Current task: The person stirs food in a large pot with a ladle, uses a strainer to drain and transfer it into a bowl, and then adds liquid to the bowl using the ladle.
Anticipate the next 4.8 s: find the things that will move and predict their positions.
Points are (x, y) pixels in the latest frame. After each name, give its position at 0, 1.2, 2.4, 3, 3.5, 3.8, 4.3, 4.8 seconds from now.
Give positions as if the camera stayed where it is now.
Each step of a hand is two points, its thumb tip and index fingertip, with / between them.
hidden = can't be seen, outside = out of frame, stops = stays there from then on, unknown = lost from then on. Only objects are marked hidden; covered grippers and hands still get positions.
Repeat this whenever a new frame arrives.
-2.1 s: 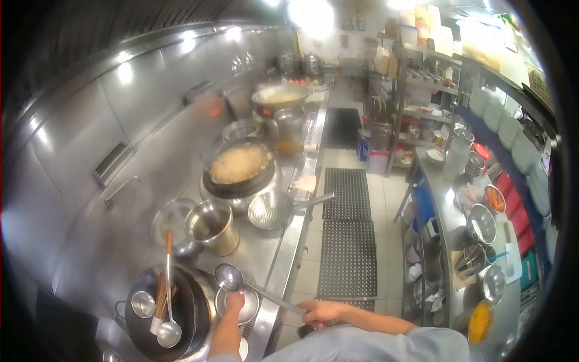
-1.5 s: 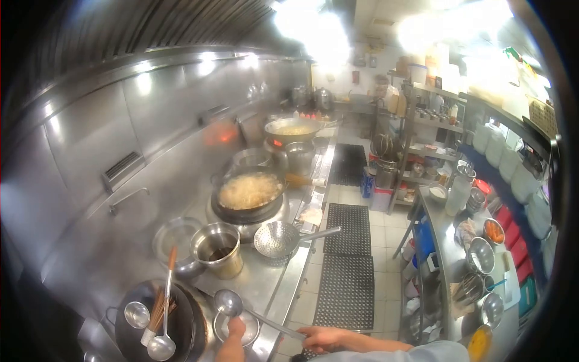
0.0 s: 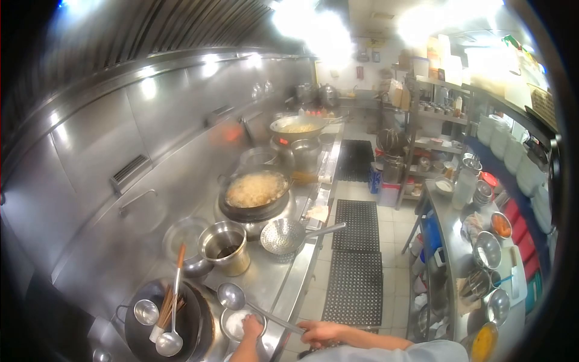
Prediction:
long-handled steel ladle: (257, 310) (258, 308) (251, 295) (218, 257) (202, 230) (206, 223) (220, 266) (272, 309)
small steel mixing bowl: (242, 323) (242, 325) (242, 322) (239, 310) (241, 322) (241, 318) (241, 320) (241, 324)
left hand: (259, 324)/(254, 315) (259, 333)/(251, 330) (246, 323)/(246, 326) (254, 314)/(251, 320) (239, 337)/(226, 338) (240, 335)/(232, 334) (232, 319)/(233, 317) (249, 319)/(246, 322)
right hand: (304, 340)/(294, 332) (307, 343)/(297, 333) (302, 313)/(290, 308) (274, 278)/(262, 266) (197, 227)/(197, 229) (200, 217)/(201, 220) (250, 264)/(243, 269) (319, 326)/(307, 320)

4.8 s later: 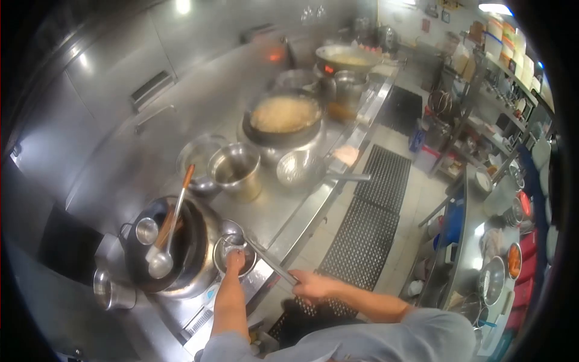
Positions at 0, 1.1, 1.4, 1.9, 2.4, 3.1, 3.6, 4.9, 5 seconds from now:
long-handled steel ladle: (260, 253) (267, 227) (267, 227) (267, 227) (267, 227) (267, 227) (267, 227) (267, 237) (260, 236)
small steel mixing bowl: (234, 255) (233, 251) (229, 257) (224, 264) (218, 270) (222, 265) stops
left hand: (243, 253)/(240, 255) (226, 267)/(214, 259) (229, 269)/(213, 262) (222, 265)/(214, 259) (224, 268)/(209, 257) (226, 271)/(208, 258) (228, 269)/(207, 264) (229, 270)/(213, 266) (233, 271)/(217, 270)
right hand: (297, 292)/(289, 279) (247, 279)/(243, 271) (246, 282)/(246, 272) (246, 278)/(247, 272) (246, 282)/(244, 274) (248, 288)/(241, 278) (252, 280)/(240, 276) (294, 279)/(293, 266) (290, 281)/(289, 264)

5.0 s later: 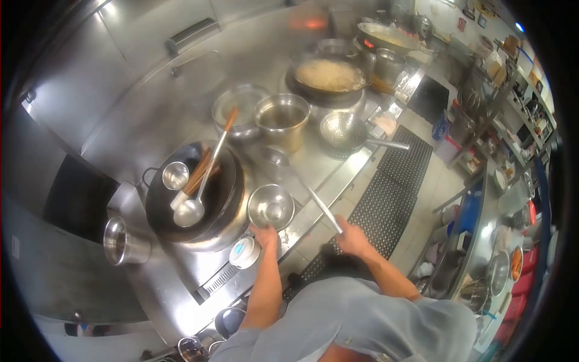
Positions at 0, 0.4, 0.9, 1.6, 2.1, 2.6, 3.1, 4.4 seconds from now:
long-handled steel ladle: (305, 186) (254, 95) (254, 89) (288, 190) (309, 226) (312, 223) (302, 226) (311, 200)
left hand: (271, 222)/(252, 221) (297, 219)/(291, 225) (300, 215)/(295, 218) (302, 224)/(294, 217) unknown
right hand: (338, 233)/(337, 215) (275, 114)/(271, 110) (259, 83)/(262, 84) (317, 221)/(321, 229) (330, 277)/(325, 271) (341, 283)/(333, 262) (340, 289)/(334, 265) (346, 267)/(346, 240)

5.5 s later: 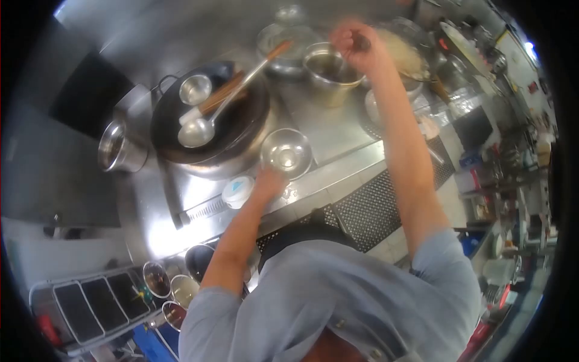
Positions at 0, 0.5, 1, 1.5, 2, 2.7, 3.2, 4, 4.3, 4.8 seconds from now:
long-handled steel ladle: (335, 36) (322, 160) (352, 196) (380, 190) (345, 179) (334, 193) (353, 210) (428, 265) (442, 251) (474, 213)
small steel mixing bowl: (286, 154) (288, 151) (288, 152) (288, 152) (291, 147) (297, 128) (294, 136) (481, 235) (483, 281) (492, 270)
left hand: (286, 180)/(282, 173) (310, 172)/(306, 161) (324, 195)/(309, 174) (331, 149)/(330, 145) (310, 156)/(306, 153) (263, 137)/(280, 132) (267, 148)/(276, 140) (463, 241)/(462, 234) (469, 277)/(472, 278) (492, 244)/(495, 247)
right hand: (344, 28)/(341, 31) (354, 210)/(348, 201) (369, 270)/(367, 242) (397, 252)/(392, 227) (365, 250)/(371, 223) (333, 250)/(339, 239) (351, 266)/(355, 258) (403, 294)/(403, 292) (426, 278)/(425, 277) (459, 236)/(458, 237)

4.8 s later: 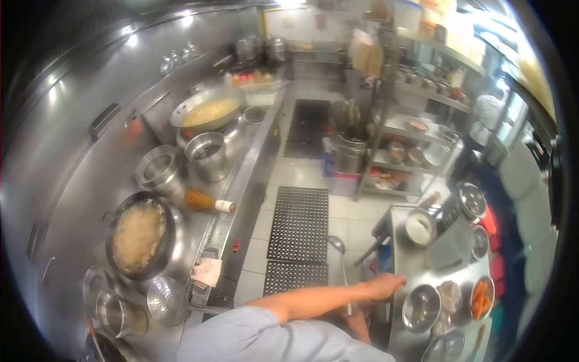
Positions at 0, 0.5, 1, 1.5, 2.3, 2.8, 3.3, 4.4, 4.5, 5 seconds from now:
long-handled steel ladle: (344, 267) (245, 148) (167, 184) (144, 188) (156, 205) (146, 205) (147, 195) (158, 175) (160, 173) (170, 159)
perforated steel strainer: (167, 301) (167, 301) (169, 302) (101, 276) (137, 245) (131, 243) (126, 231) (115, 213) (113, 213) (102, 249)
left hand: (391, 287)/(401, 281) (258, 237)/(255, 245) (209, 319)/(214, 310) (153, 270)/(149, 284) (148, 240)/(148, 241) (141, 245)/(140, 247) (140, 231)/(139, 232) (137, 216)/(137, 218) (135, 217)/(136, 219) (126, 251)/(127, 256)
right hand: (343, 315)/(347, 311) (291, 186)/(289, 183) (201, 187)/(195, 186) (169, 191)/(170, 191) (164, 216)/(167, 212) (158, 212)/(161, 208) (168, 202)/(172, 204) (192, 164)/(182, 163) (193, 161)/(183, 160) (201, 140)/(191, 142)

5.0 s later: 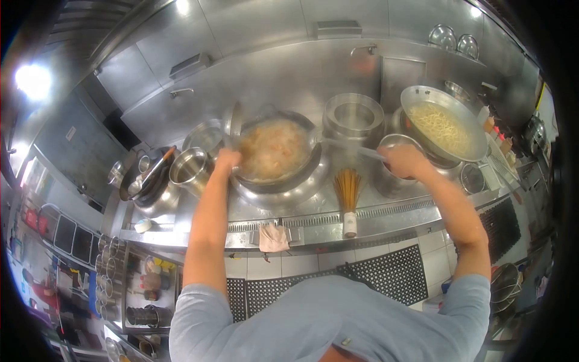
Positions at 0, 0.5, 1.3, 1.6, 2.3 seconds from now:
long-handled steel ladle: (346, 145) (312, 160) (278, 149) (287, 134) (289, 171)
perforated steel strainer: (233, 127) (253, 154) (233, 142) (225, 129) (211, 149)
left hand: (237, 157)/(236, 159) (245, 174)/(243, 175) (233, 172)/(232, 172) (234, 166)/(234, 166) (225, 194)/(225, 195)
right hand: (393, 165)/(384, 153) (348, 182)/(344, 174) (298, 180)/(299, 175) (301, 163)/(302, 162) (328, 205)/(325, 192)

